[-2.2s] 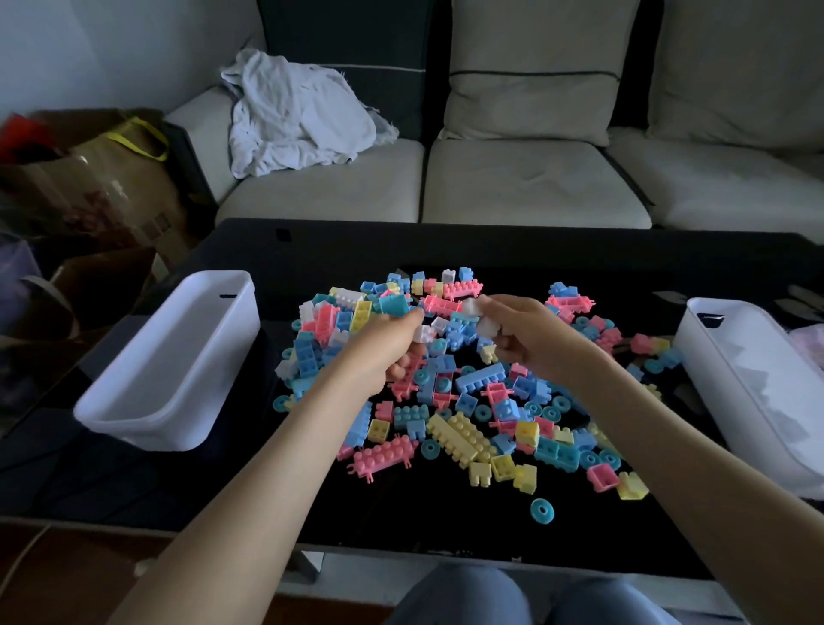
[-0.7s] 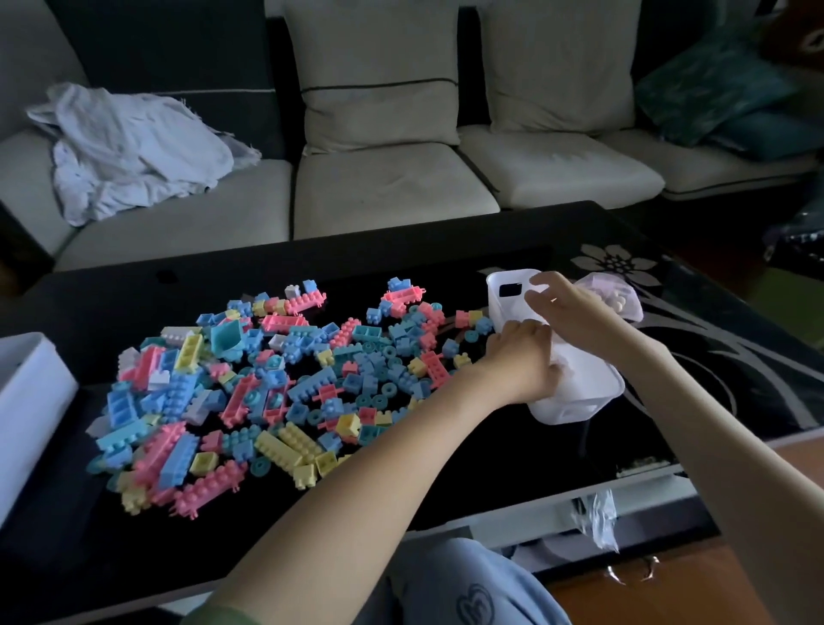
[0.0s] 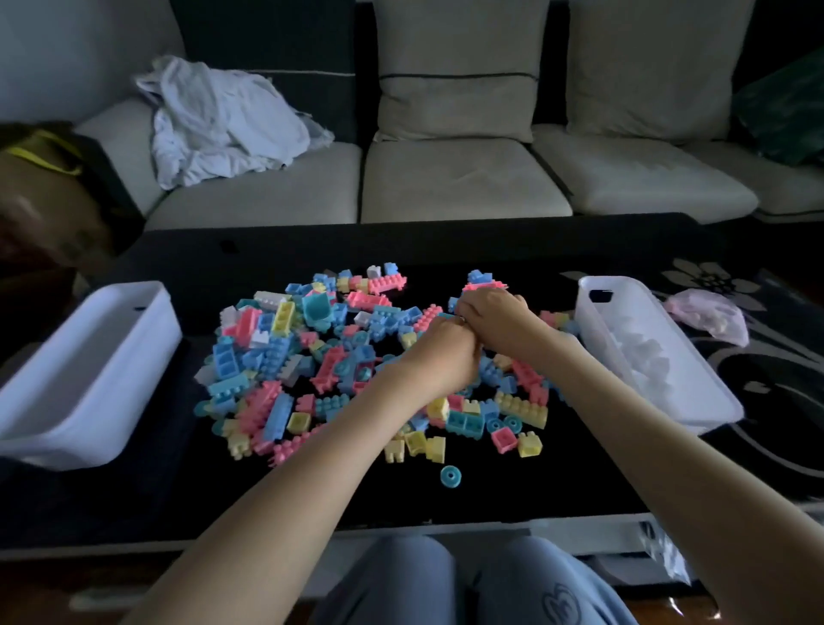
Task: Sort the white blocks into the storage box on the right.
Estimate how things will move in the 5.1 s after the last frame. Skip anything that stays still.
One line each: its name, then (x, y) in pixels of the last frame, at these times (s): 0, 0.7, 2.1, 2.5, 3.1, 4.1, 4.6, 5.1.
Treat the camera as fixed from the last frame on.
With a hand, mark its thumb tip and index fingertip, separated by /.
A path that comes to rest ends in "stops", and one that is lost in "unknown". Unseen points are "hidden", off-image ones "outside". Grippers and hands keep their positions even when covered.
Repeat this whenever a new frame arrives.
handful of white blocks: hidden (284, 373) (367, 314) (372, 332) (387, 299) (378, 310) (390, 328) (427, 309)
left hand: (466, 337)/(465, 347) (227, 354)/(246, 330) (307, 349)/(325, 327) (351, 342)/(352, 331) (350, 341)/(350, 333) (365, 324)/(360, 337) (364, 286)/(363, 295) (420, 306)/(424, 300)
right hand: (470, 308)/(459, 296) (277, 376)/(262, 366) (357, 322)/(378, 328) (370, 336)/(359, 332) (376, 305)/(373, 297) (352, 330)/(358, 314) (366, 301)/(365, 326) (416, 284)/(383, 305)

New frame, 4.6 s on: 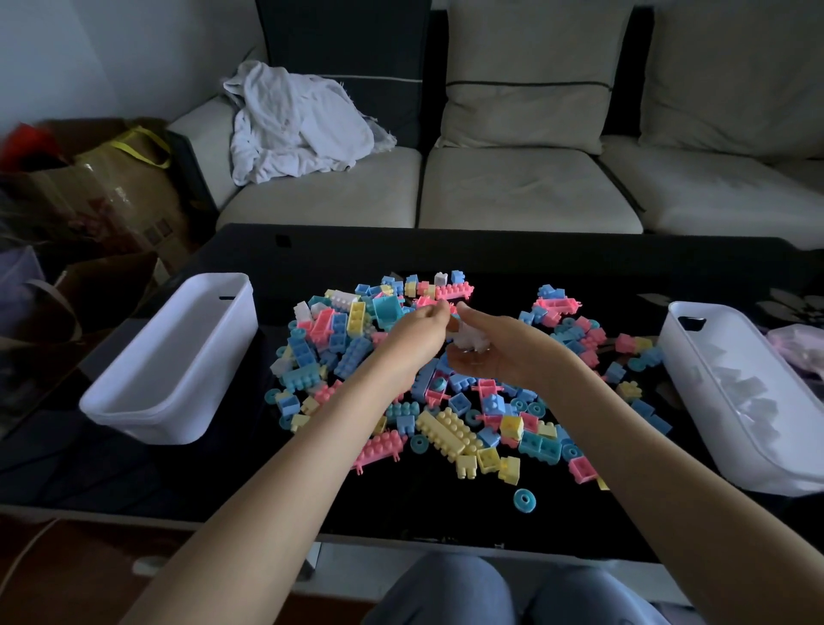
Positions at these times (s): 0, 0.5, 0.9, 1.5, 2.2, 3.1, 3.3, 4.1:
handful of white blocks: (469, 338) (510, 322) (593, 328) (724, 337) hidden hidden hidden hidden
left hand: (450, 294)/(442, 302) (504, 319)/(505, 312) (567, 324)/(585, 281) (694, 365)/(717, 307) (580, 350)/(573, 318) (279, 366)/(280, 367) (281, 369)/(279, 374) (306, 374)/(298, 386)
right hand: (447, 309)/(443, 333) (501, 296)/(463, 314) (577, 300)/(552, 303) (705, 312)/(703, 303) (660, 309)/(662, 292) (314, 378)/(279, 352) (318, 375)/(310, 356) (318, 393)/(310, 384)

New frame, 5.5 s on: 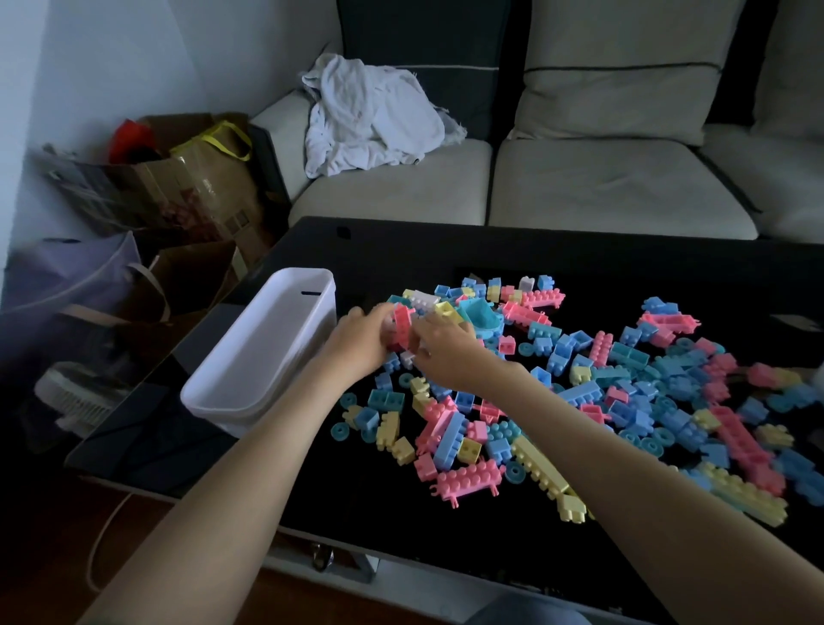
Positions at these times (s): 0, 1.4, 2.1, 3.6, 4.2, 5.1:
handful of white blocks: hidden (363, 343) (479, 357) hidden hidden hidden
left hand: (383, 336)/(395, 303) (361, 323)/(375, 332) (463, 329)/(471, 334) (667, 358)/(688, 330) (716, 387)/(723, 379) (656, 368)/(659, 364)
right hand: (419, 348)/(410, 346) (428, 354)/(413, 355) (486, 320)/(467, 337) unknown

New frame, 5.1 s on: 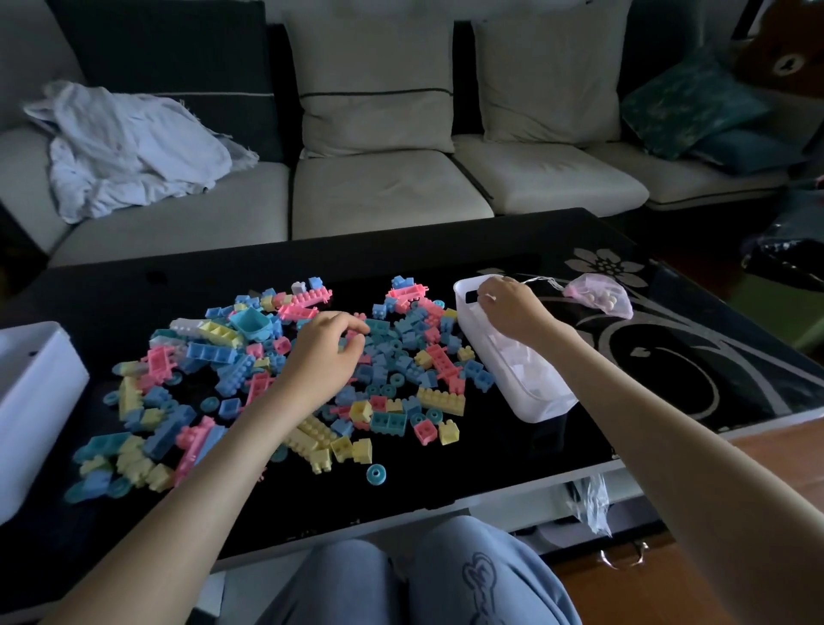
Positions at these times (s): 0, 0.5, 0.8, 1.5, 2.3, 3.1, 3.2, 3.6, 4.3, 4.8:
long white block: (188, 326) (188, 326) (188, 326) (190, 333) (174, 345) (231, 308) (258, 304) (322, 300) hidden hidden
small white block: hidden hidden hidden (160, 344) (131, 348) (170, 353) (177, 344) (206, 310) hidden hidden
left hand: (361, 329)/(369, 326) (280, 346)/(283, 337) (185, 377)/(167, 361) (141, 373)/(146, 367) (132, 335)/(120, 325) (136, 362)/(154, 356) (149, 362)/(159, 359) (190, 320)/(186, 311) (497, 316)/(495, 320) (515, 325)/(523, 290)
right hand: (487, 295)/(484, 298) (400, 290)/(401, 273) (282, 336)/(279, 313) (200, 334)/(187, 328) (176, 349)/(183, 335) (213, 306)/(222, 305) (238, 305)/(250, 306) (310, 301)/(317, 300) (496, 298)/(513, 296) (529, 304)/(509, 296)

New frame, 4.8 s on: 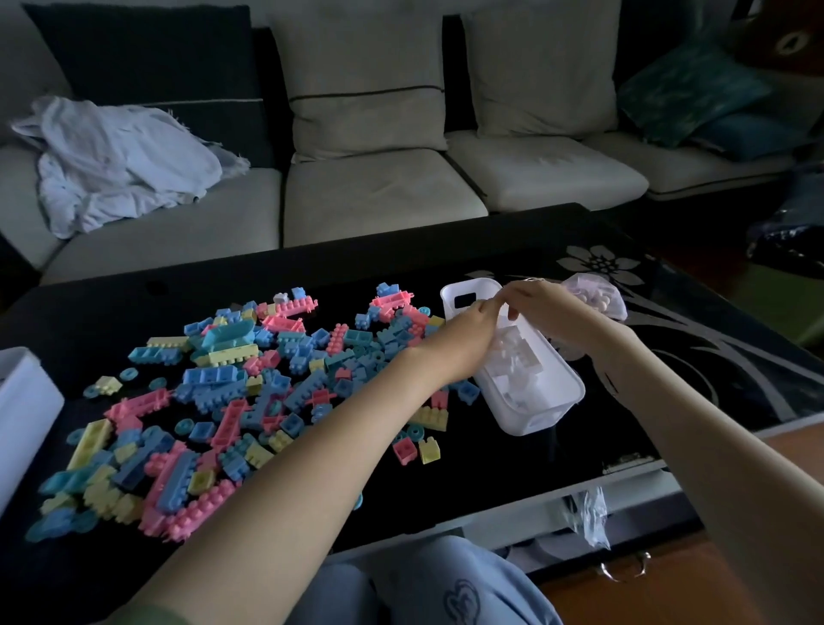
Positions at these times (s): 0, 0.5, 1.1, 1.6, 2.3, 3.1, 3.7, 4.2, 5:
white storage box with white blocks: (515, 358) (511, 359) (492, 336) stops
small white block: (281, 298) (281, 298) (281, 298) (281, 298) (277, 313) (271, 332) (280, 316) (432, 297) hidden
large teal tub-shaped block: (229, 335) (229, 335) (229, 335) (214, 345) (191, 358) (223, 337) (239, 329) (229, 340) (229, 340)
left hand: (498, 334)/(507, 296) (474, 339)/(469, 345) (449, 335)/(437, 308) (253, 340)/(245, 311) (177, 354)/(162, 375) (230, 356)/(220, 349) (236, 343)/(233, 342) (321, 316)/(325, 329) (483, 376)/(499, 359)
right hand: (513, 311)/(493, 303) (490, 360)/(487, 345) (461, 324)/(450, 299) (307, 338)/(300, 310) (271, 308)/(270, 293) (258, 352)/(257, 335) (269, 320)/(260, 316) (423, 303)/(413, 295) (511, 339)/(496, 326)

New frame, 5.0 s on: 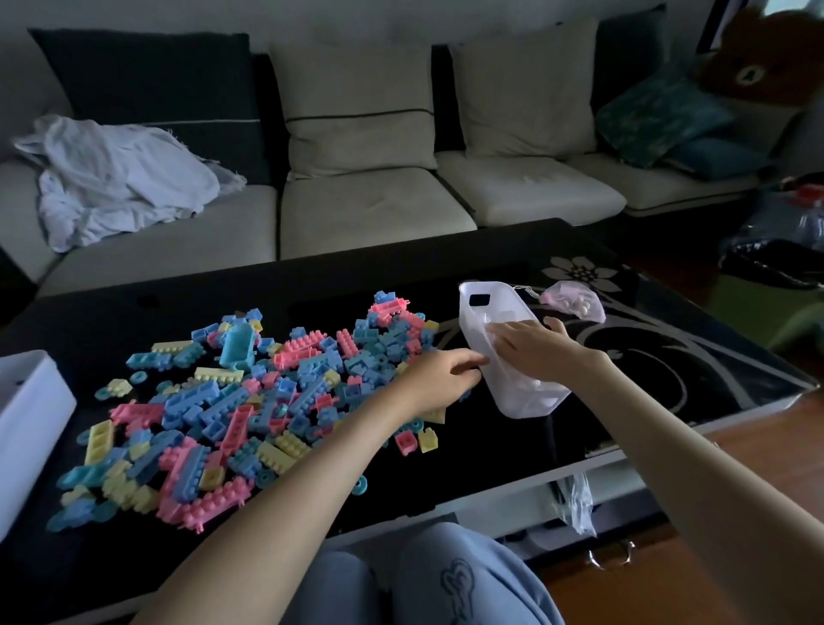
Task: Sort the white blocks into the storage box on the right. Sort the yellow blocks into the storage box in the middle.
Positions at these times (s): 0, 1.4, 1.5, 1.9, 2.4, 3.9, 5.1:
empty white storage box: (28, 419) outside outside outside outside stops
left hand: (477, 371)/(490, 357) outside outside outside (178, 444)/(172, 406) (342, 383)/(337, 361) (357, 405)/(340, 364)
right hand: (501, 339)/(487, 329) outside outside (74, 497)/(30, 461) (208, 377)/(207, 389) (414, 310)/(421, 312) (371, 376)/(370, 352)

